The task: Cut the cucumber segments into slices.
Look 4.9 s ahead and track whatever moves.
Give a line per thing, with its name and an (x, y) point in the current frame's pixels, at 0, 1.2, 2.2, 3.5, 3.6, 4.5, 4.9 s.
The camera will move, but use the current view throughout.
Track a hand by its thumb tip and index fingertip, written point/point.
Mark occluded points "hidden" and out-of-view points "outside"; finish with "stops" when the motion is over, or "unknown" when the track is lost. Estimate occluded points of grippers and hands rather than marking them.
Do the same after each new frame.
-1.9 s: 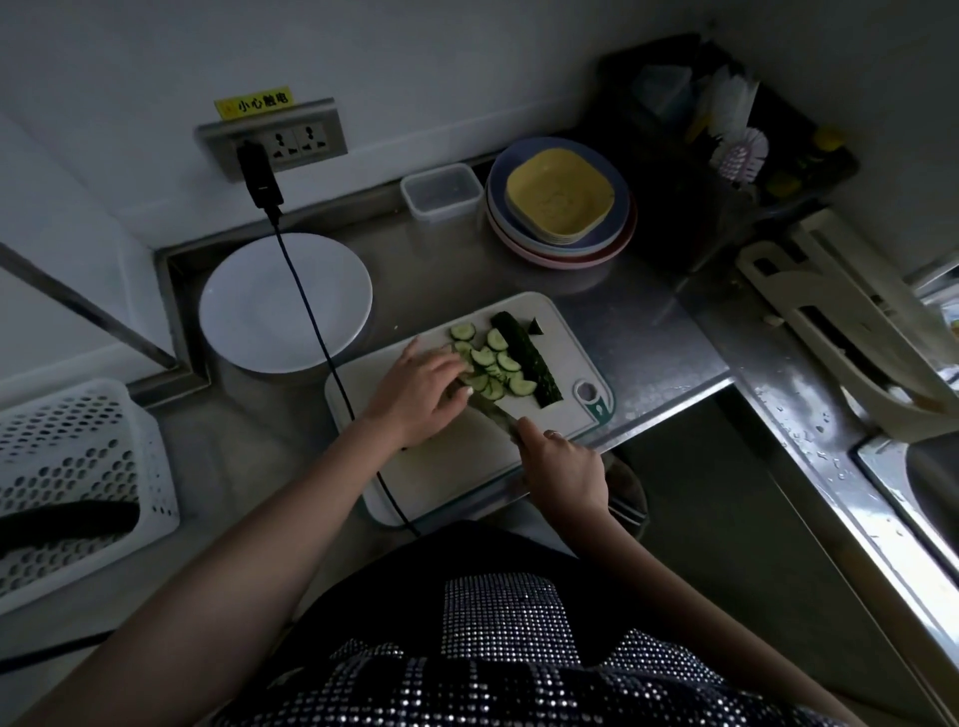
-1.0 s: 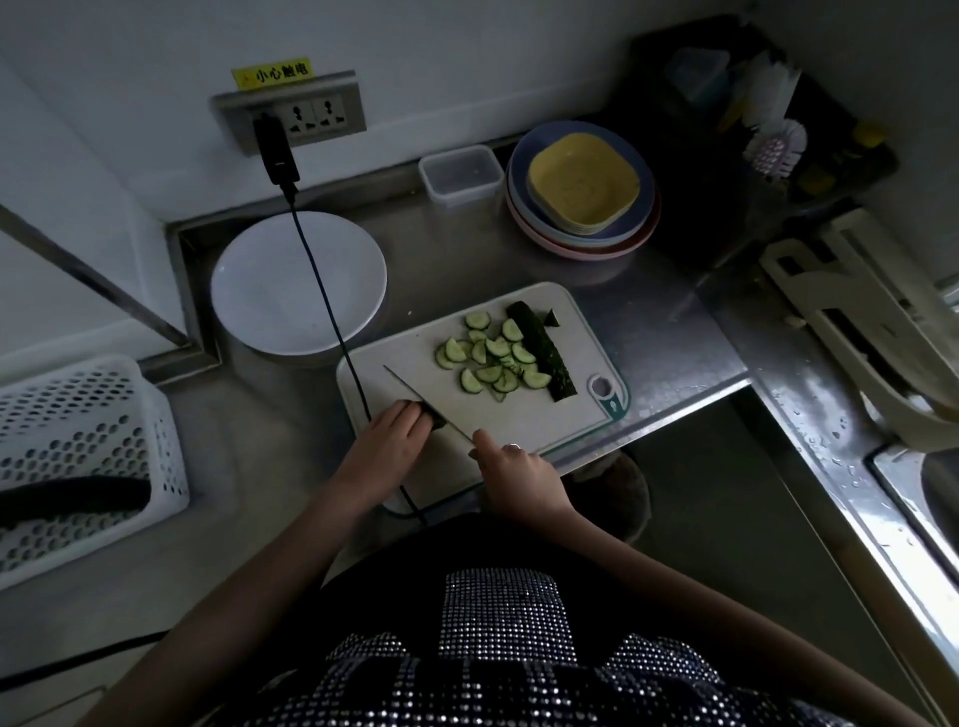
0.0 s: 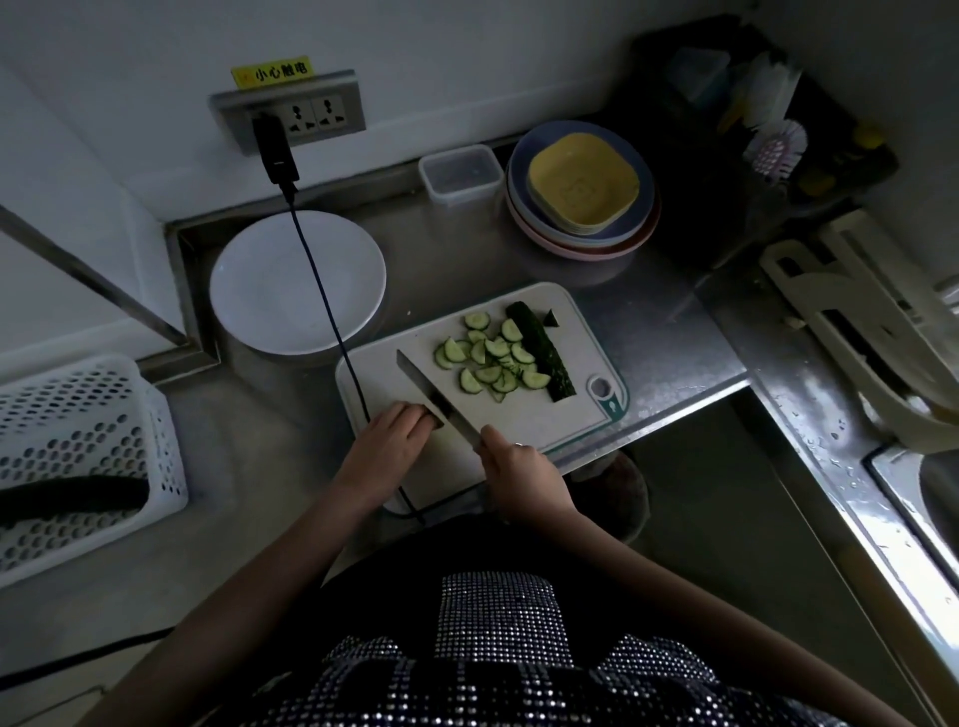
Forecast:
short cucumber segment: (433, 420) (450, 410) (449, 413) stops
left hand: (409, 447)/(426, 422) (435, 426)/(447, 410) (429, 429)/(442, 408) (421, 430)/(435, 415) (421, 429)/(435, 416) (414, 439)/(432, 417) (425, 430)/(435, 411)
right hand: (475, 448)/(486, 448) (485, 439)/(498, 439) (504, 456)/(497, 442) (493, 457)/(491, 449) (497, 452)/(497, 445) (491, 453)/(492, 450) (472, 441)/(486, 440)

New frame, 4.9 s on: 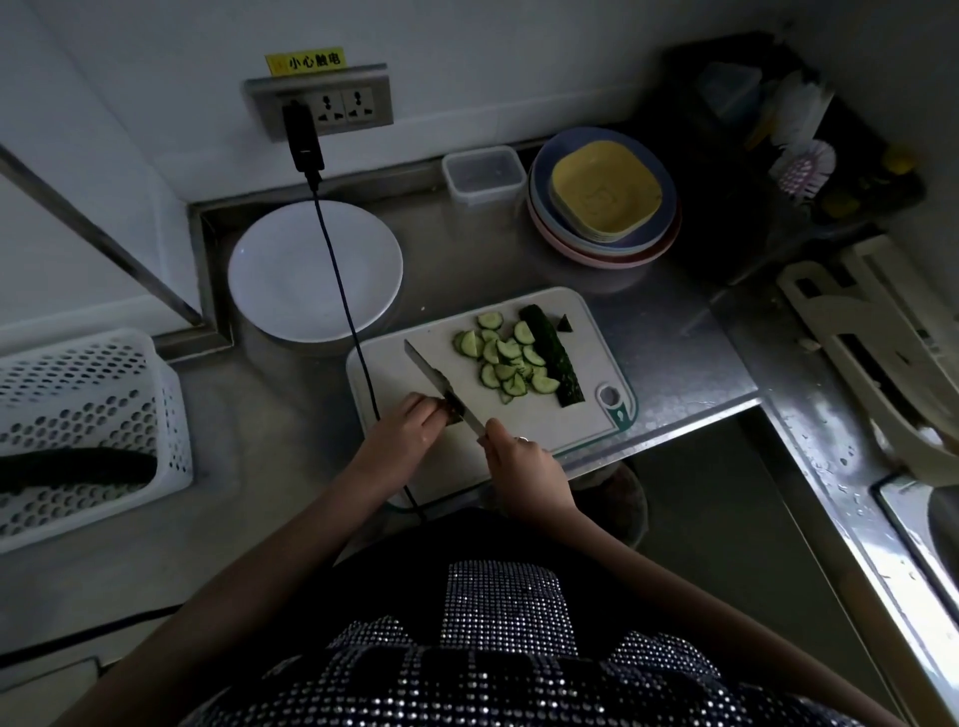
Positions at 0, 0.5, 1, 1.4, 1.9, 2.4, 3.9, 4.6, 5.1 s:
kitchen knife: (454, 399) (455, 406) (455, 401) (450, 402) (476, 394) (448, 405) stops
right hand: (479, 440)/(491, 440) (498, 452)/(494, 441) (478, 441)/(490, 438) (476, 444)/(488, 441) (499, 439)/(504, 439) (474, 446)/(485, 442) (490, 456)/(489, 448) (471, 445)/(483, 443) (490, 457)/(486, 447)

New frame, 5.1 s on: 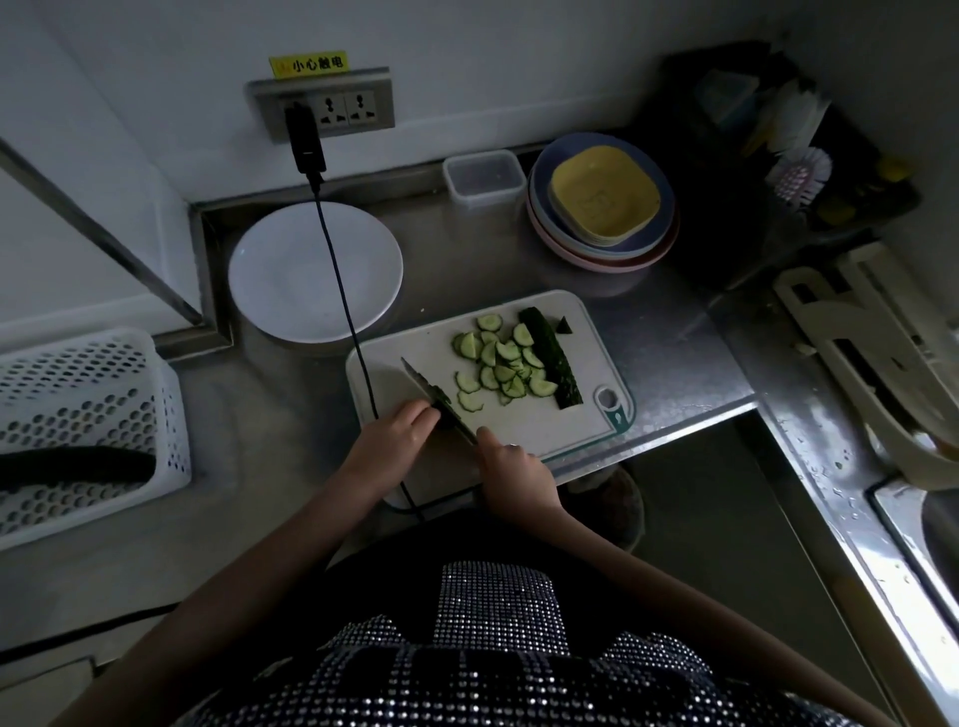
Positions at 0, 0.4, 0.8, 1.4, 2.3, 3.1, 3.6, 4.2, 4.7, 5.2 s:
left hand: (421, 435)/(435, 413) (409, 442)/(424, 431) (407, 450)/(428, 429) (407, 457)/(433, 416) (415, 438)/(431, 416) (415, 444)/(425, 422) (414, 441)/(422, 424) (415, 439)/(429, 417) (418, 442)/(434, 416) (416, 442)/(424, 427)
right hand: (489, 459)/(485, 449) (471, 447)/(484, 444) (473, 452)/(482, 447) (478, 444)/(490, 444) (491, 452)/(487, 445) (470, 445)/(482, 442) (487, 450)/(489, 447) (488, 451)/(493, 453) (478, 438)/(491, 447) (475, 443)/(488, 447)

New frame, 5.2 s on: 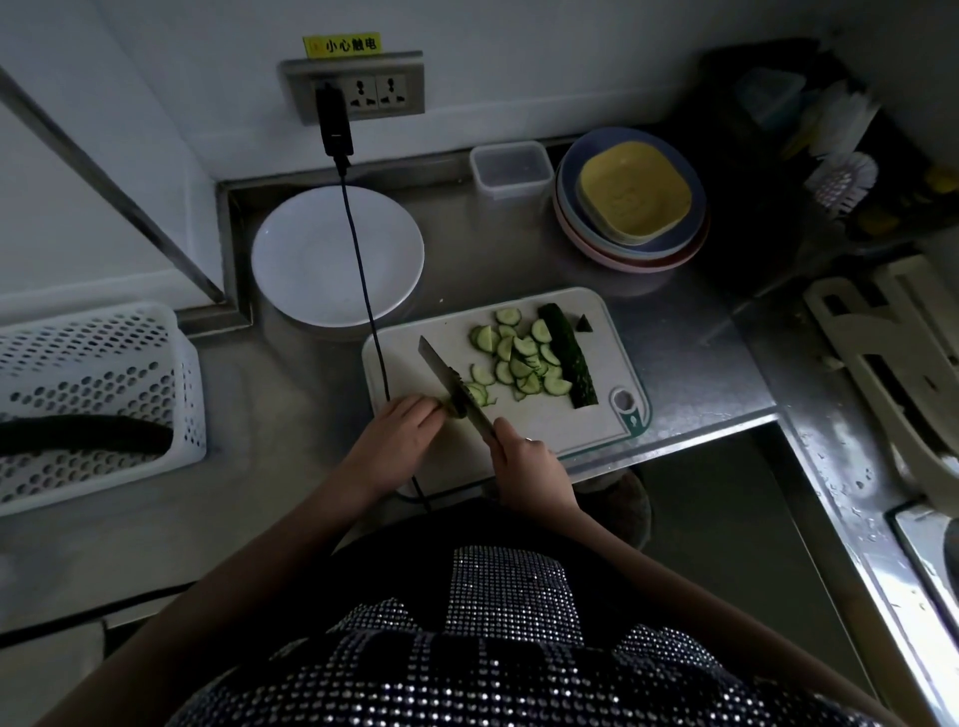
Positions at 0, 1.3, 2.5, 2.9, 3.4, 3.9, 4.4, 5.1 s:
kitchen knife: (466, 400) (509, 406) (525, 429) (525, 421) (525, 425) (463, 426) (519, 373) (520, 365)
pile of cucumber slices: (518, 357) (518, 357) (518, 357) (518, 357) (518, 357) (518, 357) (539, 351) (537, 341)
black power cable: (376, 340) (376, 340) (376, 340) (376, 340) (376, 340) (376, 340) (369, 339) (283, 352)
left hand: (427, 432)/(436, 417) (448, 441)/(457, 415) (530, 428)/(523, 392) (491, 389)/(490, 363) (496, 385)/(494, 354) (423, 369)/(422, 355) (420, 422)/(426, 402) (264, 430)/(304, 389)
right hand: (487, 437)/(499, 442) (540, 430)/(547, 415) (551, 473)/(561, 435) (552, 455)/(561, 436) (553, 467)/(562, 448) (485, 453)/(495, 457) (538, 409)/(545, 410) (537, 403)/(541, 402)

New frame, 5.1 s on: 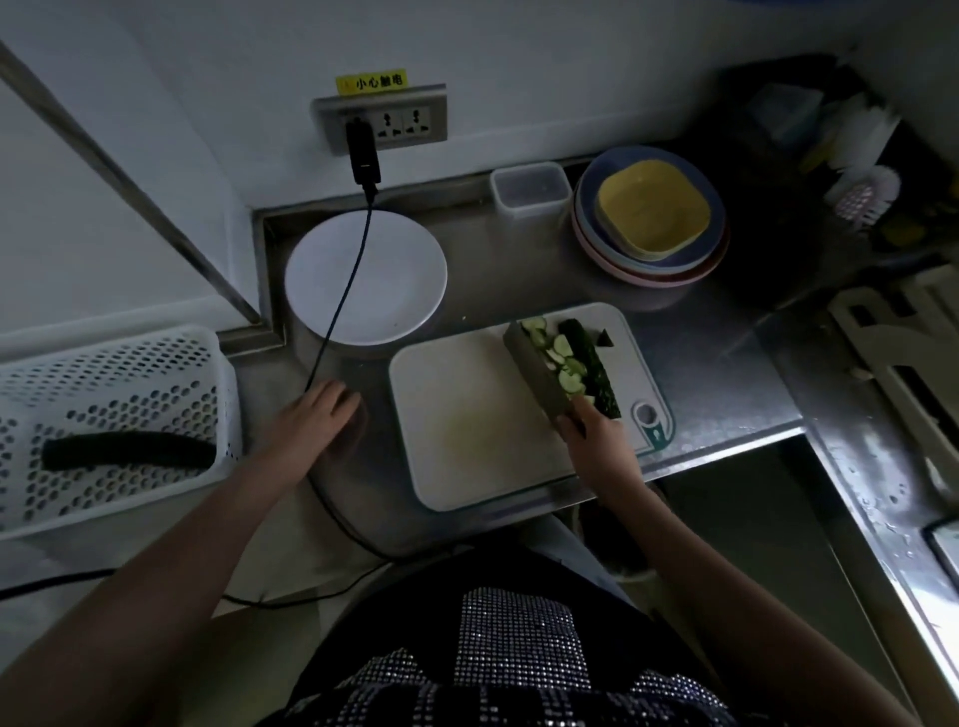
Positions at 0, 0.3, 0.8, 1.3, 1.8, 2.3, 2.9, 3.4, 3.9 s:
kitchen knife: (542, 381) (512, 387) (543, 373) (692, 415) (712, 404) (614, 381) (541, 374) (572, 300) (582, 341)
long dark green cucumber segment: (590, 367) (590, 367) (590, 367) (588, 368) (622, 354) (491, 388) (448, 412) stops
black power cable: (315, 370) (321, 366) (363, 348) stops
left hand: (296, 444)/(333, 405) (336, 430)/(357, 391) (481, 376)/(492, 360) (596, 408)/(619, 385) (619, 376)/(651, 363) (543, 373)/(528, 359) (487, 430)/(487, 404) (475, 431)/(479, 400) (476, 425)/(482, 397)
right hand: (559, 418)/(563, 417) (535, 424)/(538, 428) (560, 413)/(565, 412) (681, 459)/(682, 467) (695, 455)/(693, 466) (615, 437)/(615, 441) (559, 406)/(561, 387) (606, 317)/(593, 313) (616, 358)/(602, 345)

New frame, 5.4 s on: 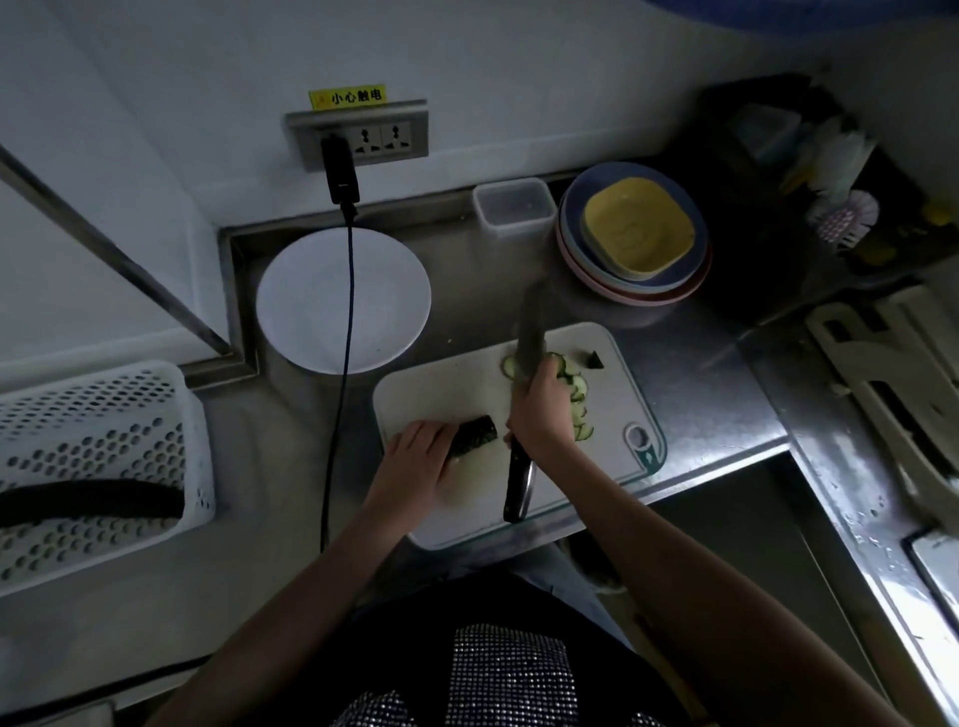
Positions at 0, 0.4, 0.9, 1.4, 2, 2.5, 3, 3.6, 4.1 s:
kitchen knife: (529, 348) (523, 356) (515, 380) (484, 406) (484, 411) (488, 408) (483, 407) (497, 404) (478, 416)
left hand: (449, 460)/(448, 430) (453, 457)/(450, 434) (449, 462)/(447, 437) (467, 455)/(480, 432) (465, 457)/(478, 436) (468, 456)/(482, 431) (468, 457)/(480, 435) (453, 458)/(467, 439) (453, 464)/(469, 439)
right hand: (525, 384)/(526, 376) (532, 397)/(533, 387) (530, 419)/(532, 409) (514, 461)/(512, 439) (516, 472)/(510, 438) (520, 468)/(515, 446) (514, 465)/(511, 438) (522, 461)/(520, 442) (511, 473)/(506, 446)

